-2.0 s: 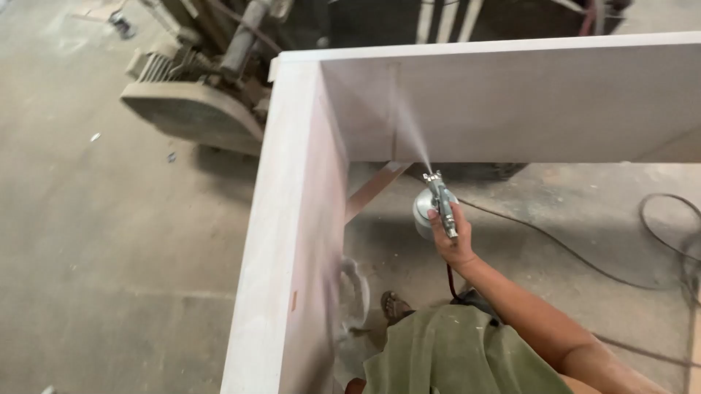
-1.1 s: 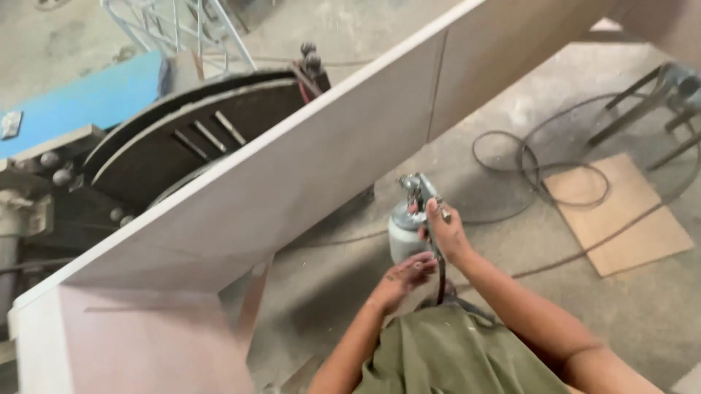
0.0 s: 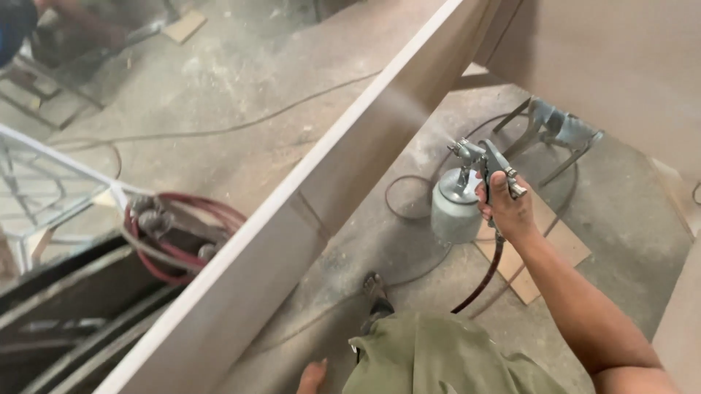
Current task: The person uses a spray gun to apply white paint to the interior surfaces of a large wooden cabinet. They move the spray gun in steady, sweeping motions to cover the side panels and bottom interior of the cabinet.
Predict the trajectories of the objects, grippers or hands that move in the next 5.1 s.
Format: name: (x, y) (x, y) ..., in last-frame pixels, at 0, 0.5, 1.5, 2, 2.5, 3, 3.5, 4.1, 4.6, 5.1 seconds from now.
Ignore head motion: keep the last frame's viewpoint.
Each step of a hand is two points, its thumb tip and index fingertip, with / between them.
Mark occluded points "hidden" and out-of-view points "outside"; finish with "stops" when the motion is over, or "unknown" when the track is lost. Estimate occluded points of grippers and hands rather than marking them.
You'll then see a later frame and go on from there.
silver spray gun with paint cup and red hose: (469, 184) (555, 43) (594, 11) (513, 153) (504, 189) (569, 62) outside (580, 33) (500, 143) (499, 149)
left hand: (330, 350)/(326, 364) (344, 271)/(346, 286) (427, 270)/(434, 279) outside (468, 375)/(474, 380) (450, 298)/(459, 306) (456, 248)/(465, 258) (445, 271)/(453, 281) (440, 339)/(450, 348) (447, 341)/(458, 350)
right hand: (501, 173)/(476, 179) (591, 5)/(561, 39) outside/(597, 8) (516, 158)/(511, 156) (515, 195)/(504, 193) (573, 60)/(571, 66) outside (583, 24)/(588, 42) (509, 151)/(496, 152) (507, 153)/(498, 158)

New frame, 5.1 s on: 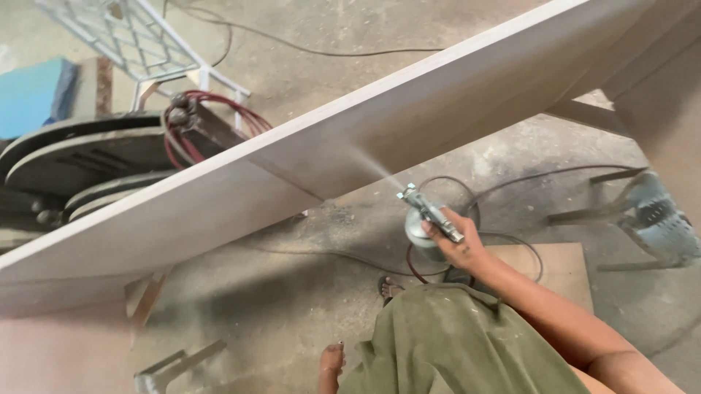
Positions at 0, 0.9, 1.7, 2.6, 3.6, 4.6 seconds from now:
silver spray gun with paint cup and red hose: (426, 217) outside (510, 177) (482, 190) outside (403, 241)
left hand: (341, 337)/(345, 349) (398, 272)/(401, 284) (345, 295)/(349, 307) (345, 310)/(347, 322) (400, 287)/(404, 298) (326, 371)/(331, 383)
right hand: (425, 225)/(425, 224) outside (512, 180)/(519, 195) (479, 196)/(481, 200) outside (397, 250)/(394, 239)

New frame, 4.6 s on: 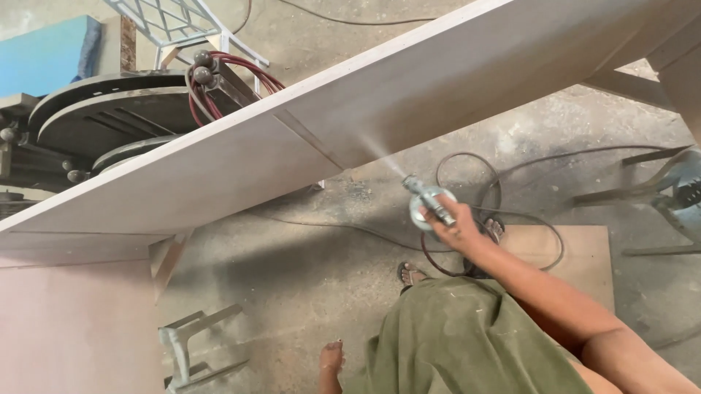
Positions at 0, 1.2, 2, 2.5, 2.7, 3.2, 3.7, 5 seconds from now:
silver spray gun with paint cup and red hose: (428, 204) outside (622, 125) (451, 181) (416, 199) (517, 160) outside (502, 166)
left hand: (340, 336)/(345, 348) (428, 251)/(427, 263) (391, 275)/(392, 285) (357, 329)/(361, 338) (359, 341)/(364, 350) (377, 309)/(380, 317) (434, 252)/(432, 262) (372, 310)/(377, 320)
right hand: (422, 213)/(419, 202) outside (623, 121)/(620, 134) (445, 189)/(445, 186) (412, 208)/(411, 202) (509, 165)/(511, 168) outside/(697, 105) (494, 172)/(496, 173)

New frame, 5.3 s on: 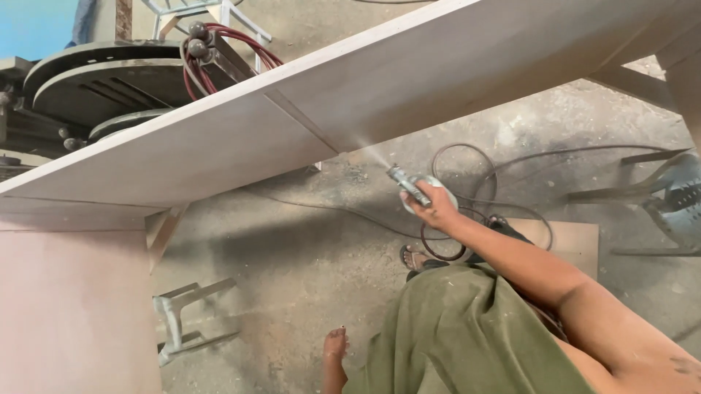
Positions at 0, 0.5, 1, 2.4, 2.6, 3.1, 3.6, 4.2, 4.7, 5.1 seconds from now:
silver spray gun with paint cup and red hose: (414, 189) (493, 164) (689, 100) (440, 183) (413, 194) (504, 175) (665, 125) outside (561, 147) (452, 179)
left hand: (342, 325)/(346, 330) (370, 302)/(373, 308) (444, 233)/(442, 245) (357, 321)/(359, 328) (350, 328)/(354, 337) (373, 288)/(374, 297) (425, 249)/(425, 259) (437, 255)/(437, 265) (397, 271)/(398, 278) (359, 312)/(361, 319)
right hand: (404, 195)/(406, 193) (485, 166)/(487, 168) (687, 95)/(677, 104) (435, 186)/(437, 187) (406, 199)/(408, 199) (495, 177)/(497, 175) (665, 116)/(658, 127) outside (557, 140)/(558, 151) (444, 181)/(450, 185)

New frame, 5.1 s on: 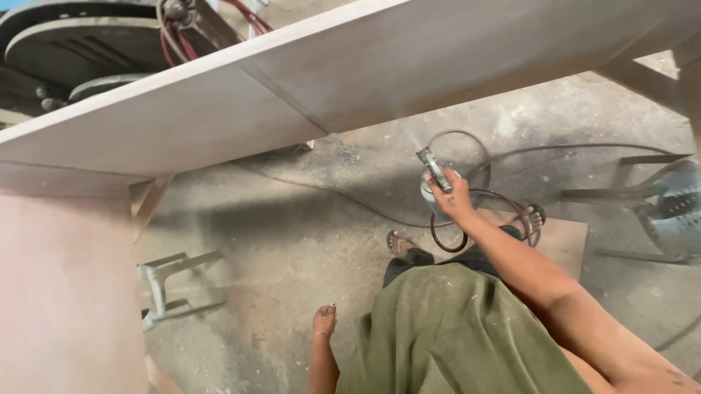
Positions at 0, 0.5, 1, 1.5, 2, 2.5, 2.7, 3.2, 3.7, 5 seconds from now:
silver spray gun with paint cup and red hose: (436, 175) (401, 185) (549, 159) outside (674, 125) (489, 169) (434, 178) (376, 189) (478, 168) (656, 120)
left hand: (335, 300)/(337, 306) (329, 319)/(333, 326) (364, 270)/(364, 278) (438, 237)/(436, 246) (429, 258)/(426, 267) (344, 301)/(346, 308) (327, 318)/(326, 321) (321, 349)/(328, 359) (340, 315)/(339, 322) (422, 256)/(414, 260)
right hand: (427, 177)/(434, 181) (393, 187)/(397, 190) (544, 154)/(543, 155) outside (674, 115)/(670, 129) (484, 163)/(487, 172) (427, 177)/(431, 177) (370, 192)/(374, 192) (472, 165)/(476, 169) (658, 106)/(654, 114)

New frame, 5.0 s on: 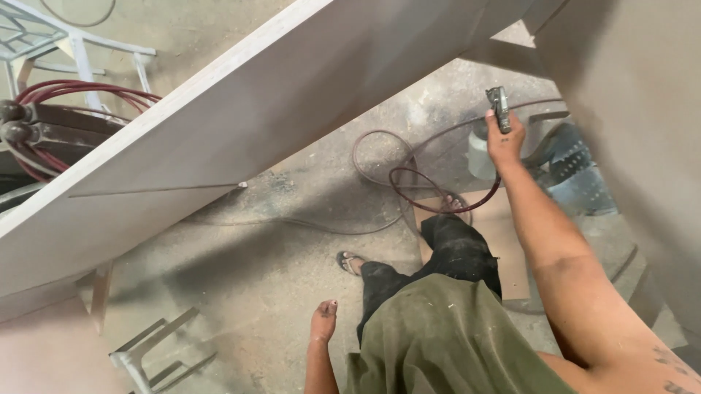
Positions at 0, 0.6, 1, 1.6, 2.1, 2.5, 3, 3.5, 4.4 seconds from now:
silver spray gun with paint cup and red hose: (493, 123) (332, 208) (267, 237) (335, 202) (447, 136) (520, 89) (459, 128) (344, 191) (252, 278)
left hand: (335, 298)/(333, 300) (273, 373)/(278, 372) outside (277, 366)/(281, 364) (324, 299)/(324, 300) (346, 271)/(344, 273) (326, 302)/(325, 303) (282, 372)/(285, 372) (267, 379)/(274, 386)
right hand: (489, 110)/(491, 116) (324, 206)/(334, 206) (257, 241)/(268, 239) (327, 203)/(335, 204) (440, 130)/(446, 142) (515, 80)/(519, 88) (456, 117)/(460, 126) (337, 190)/(346, 192) (253, 283)/(257, 275)

